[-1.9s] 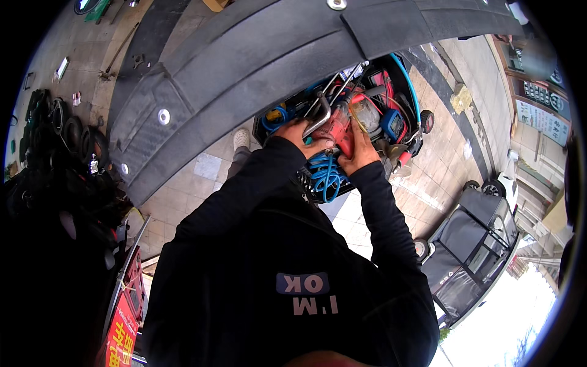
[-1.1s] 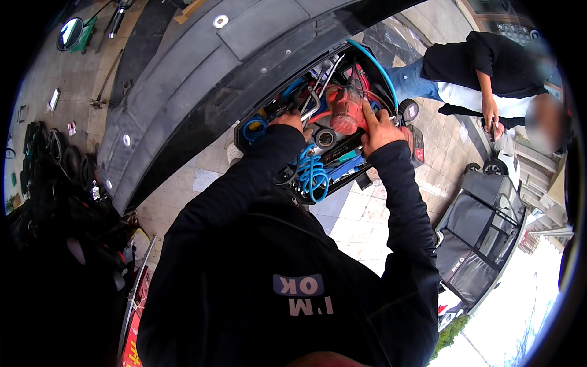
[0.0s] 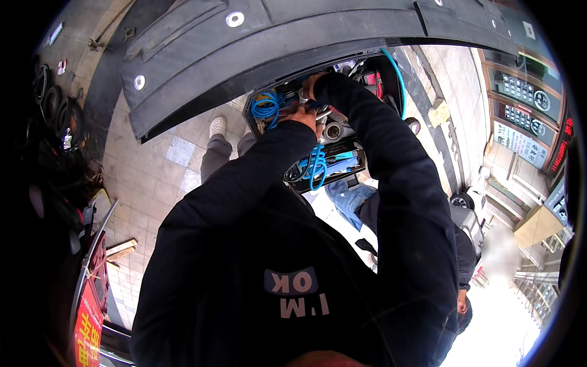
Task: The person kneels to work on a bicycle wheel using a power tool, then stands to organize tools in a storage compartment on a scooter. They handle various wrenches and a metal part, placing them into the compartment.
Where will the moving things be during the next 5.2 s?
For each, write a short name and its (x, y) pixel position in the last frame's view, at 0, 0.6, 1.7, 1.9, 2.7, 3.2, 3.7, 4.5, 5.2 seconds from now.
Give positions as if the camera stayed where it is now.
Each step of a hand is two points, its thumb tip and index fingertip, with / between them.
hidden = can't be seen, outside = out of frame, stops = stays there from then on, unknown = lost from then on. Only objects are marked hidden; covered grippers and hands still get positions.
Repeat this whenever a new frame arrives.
L-shaped steel socket wrench: hidden hidden (297, 127) (291, 130) (267, 142) (266, 140) (317, 105) (293, 105) (219, 157)
red screwdriver with steel end cap: hidden hidden (318, 94) (309, 112) (323, 139) (322, 135) (309, 121) (291, 99) (201, 156)
red-handled flat screwdriver: hidden hidden hidden hidden hidden hidden (364, 95) (351, 87) (255, 150)
left hand: (321, 131)/(312, 106) (315, 127)/(303, 111) (314, 129)/(291, 88) (309, 122)/(298, 106) (312, 134)/(312, 115) (313, 132)/(312, 114) (306, 125)/(302, 105) (301, 107)/(286, 96) (266, 146)/(261, 147)
right hand: (305, 95)/(305, 90) (295, 79)/(296, 67) (327, 116)/(316, 107) (321, 120)/(311, 112) (311, 75)/(318, 68) (325, 81)/(332, 75) (378, 100)/(385, 102) (348, 110)/(359, 102) (321, 91)/(317, 82)

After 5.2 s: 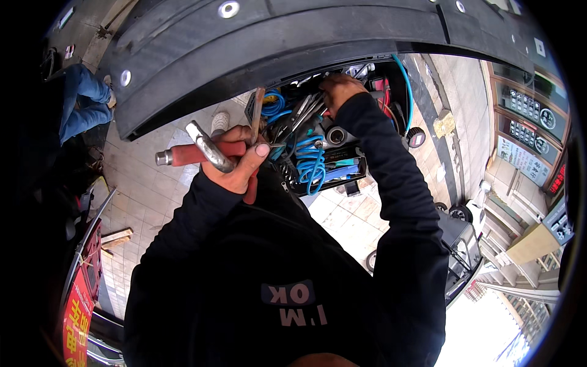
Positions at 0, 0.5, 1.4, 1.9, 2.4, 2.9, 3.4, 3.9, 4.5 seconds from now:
L-shaped steel socket wrench: (216, 156) (147, 175) (126, 163) (244, 192) (174, 201) (173, 219) (172, 207) (159, 207) (163, 183)
red screwdriver with steel end cap: (197, 154) (134, 164) (120, 151) (243, 171) (160, 185) (155, 213) (156, 198) (142, 197) (146, 171)
red-handled flat screwdriver: (254, 151) (169, 183) (153, 176) (261, 194) hidden hidden hidden hidden hidden
straight steel rod: hidden hidden hidden (292, 194) hidden hidden hidden (188, 223) (189, 211)
teal-handled tool: hidden hidden hidden hidden hidden (273, 108) (278, 100) (316, 78) (292, 89)
left hand: (265, 148)/(260, 148) (153, 161)/(169, 175) (141, 154)/(150, 160) (258, 204)/(262, 161) (198, 201)/(190, 197) (192, 218)/(186, 214) (193, 207)/(185, 204) (179, 205)/(173, 202) (183, 185)/(177, 182)
right hand: (328, 93)/(324, 84) (332, 81)/(336, 75) (334, 81)/(342, 74) (325, 206)/(337, 203) (274, 141)/(251, 128) (315, 89)/(311, 81) (271, 117)/(265, 111) (283, 101)/(279, 77) (358, 132)/(371, 100)

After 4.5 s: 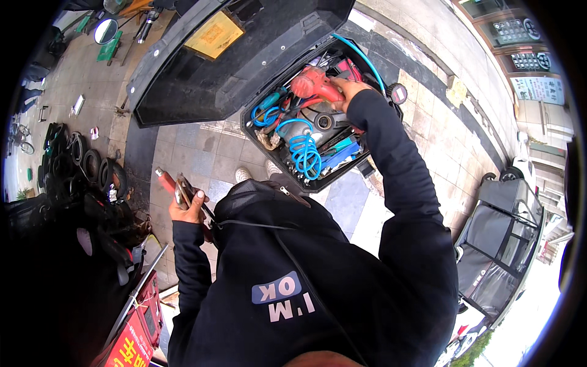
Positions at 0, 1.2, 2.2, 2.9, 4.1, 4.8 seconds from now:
red cordless impact wrench: (328, 92) (352, 195) (316, 77) stops
L-shaped steel socket wrench: (184, 193) (252, 83) (288, 173) (272, 166) (227, 179) (232, 166)
red screwdriver with steel end cap: (170, 184) (250, 54) (293, 157) (276, 148) (221, 162) (229, 147)
blue air hose: (365, 58) (365, 58) (365, 58) (365, 58) (396, 51) (364, 83)
left hand: (200, 191)/(197, 193) (276, 102)/(265, 102) (295, 187)/(289, 167) (282, 183)/(277, 167) (244, 190)/(235, 177) (247, 177)/(240, 165)
right hand: (334, 108)/(334, 78) (337, 190)/(358, 160) (315, 168)/(295, 153) (321, 169)/(348, 157) (395, 60)/(402, 49) (360, 98)/(371, 92)

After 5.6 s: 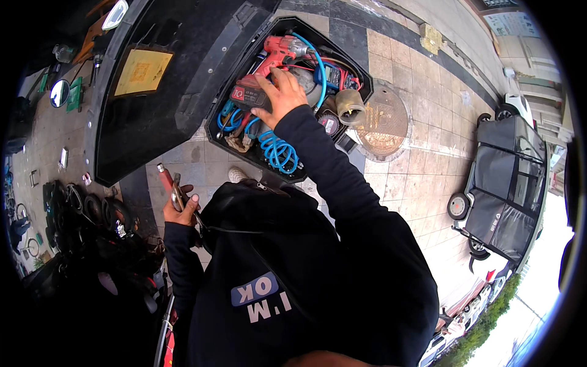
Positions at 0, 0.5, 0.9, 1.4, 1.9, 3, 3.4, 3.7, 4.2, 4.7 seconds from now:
L-shaped steel socket wrench: (179, 195) (190, 187) (188, 197) (98, 227) (67, 207) (133, 117) (138, 118) (139, 112) stops
red screwdriver with steel end cap: (168, 182) (179, 169) (177, 181) (87, 224) (54, 196) (127, 116) (129, 110) stops
red-handled flat screwdriver: hidden hidden hidden (115, 240) (63, 215) (121, 133) (132, 122) stops
straight steel rod: hidden hidden hidden (129, 225) (75, 195) (138, 98) stops
tan cylindrical cup: (350, 106) (352, 105) (351, 100) (266, 125) hidden hidden hidden hidden hidden hidden
left hand: (196, 197)/(190, 189) (203, 189)/(195, 178) (204, 198)/(197, 190) (115, 214)/(121, 213) (71, 187)/(78, 184) (142, 116)/(143, 119) (141, 111)/(143, 113) (136, 119)/(137, 119) (110, 117)/(112, 117) (107, 131)/(109, 131)
right hand: (260, 109)/(261, 76) (343, 112)/(358, 97) (340, 100)/(366, 82) (185, 224)/(178, 211) (87, 205)/(92, 202) (149, 101)/(149, 96) (146, 120)/(146, 113) (146, 96)/(146, 91) (202, 15)/(212, 12) (195, 13)/(202, 10)

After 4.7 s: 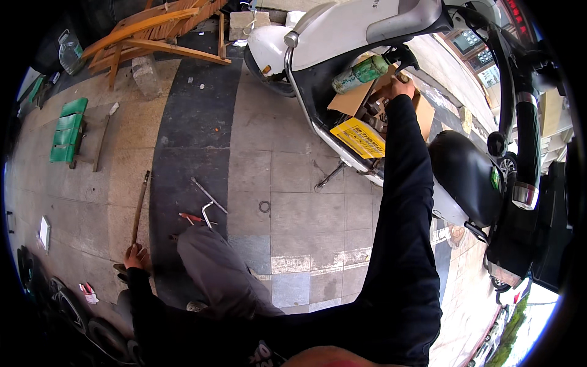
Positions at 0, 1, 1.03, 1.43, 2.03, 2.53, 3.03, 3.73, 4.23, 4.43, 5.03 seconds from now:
wooden-handled hammer: (400, 78) (300, 236) (283, 238) (291, 255) (262, 269) (262, 269) (262, 269) (262, 269) (262, 269) (262, 269) hidden
metal bearing housing flange: (184, 242) (184, 242) (184, 242) (188, 242) (119, 249) (161, 266) (187, 289) (203, 302) (188, 309) (180, 314) (170, 311)
left hand: (133, 247)/(136, 245) (154, 215)/(146, 196) (159, 220)/(153, 200) (191, 249)/(184, 227) (111, 245)/(134, 209) (148, 253)/(178, 179) (176, 292)/(195, 215) (199, 320)/(199, 230) (174, 326)/(193, 228) (168, 328)/(178, 234) (164, 331)/(165, 232)
right hand: (393, 76)/(399, 75) (312, 229)/(317, 227) (308, 233)/(313, 231) (301, 262)/(305, 256) (241, 267)/(255, 236) (176, 271)/(219, 220) (195, 304)/(233, 268) (202, 311)/(241, 267) (197, 336)/(245, 273) (191, 342)/(238, 276) (179, 333)/(226, 270)

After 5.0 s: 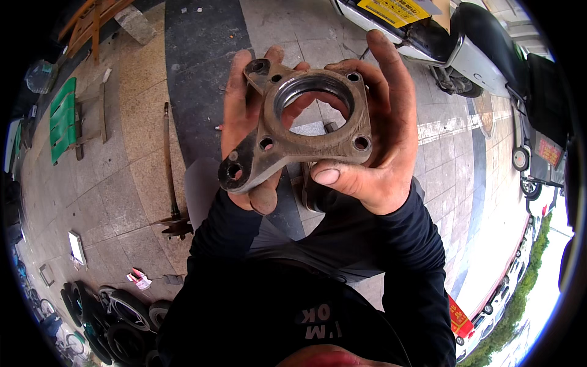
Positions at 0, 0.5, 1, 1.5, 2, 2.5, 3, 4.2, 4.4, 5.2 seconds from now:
metal bearing housing flange: (307, 115) (293, 132) (291, 138) (303, 133) (337, 122) (333, 127) (327, 129) (315, 131) (303, 112) (228, 164)
left hand: (287, 194)/(242, 52) (280, 235)/(206, 56) (295, 235)/(218, 68) (313, 225)/(232, 60) (322, 181)/(282, 94) (314, 181)/(276, 94) (317, 180)/(263, 78) (303, 235)/(248, 52) (302, 181)/(252, 53) (174, 199)/(156, 197)
right hand: (311, 196)/(378, 38) (309, 201)/(359, 42) (312, 200)/(335, 54) (336, 188)/(299, 78) (413, 164)/(303, 72) (374, 179)/(298, 72) (362, 198)/(300, 63) (316, 193)/(355, 51) (306, 164)/(328, 55) (241, 171)/(223, 152)

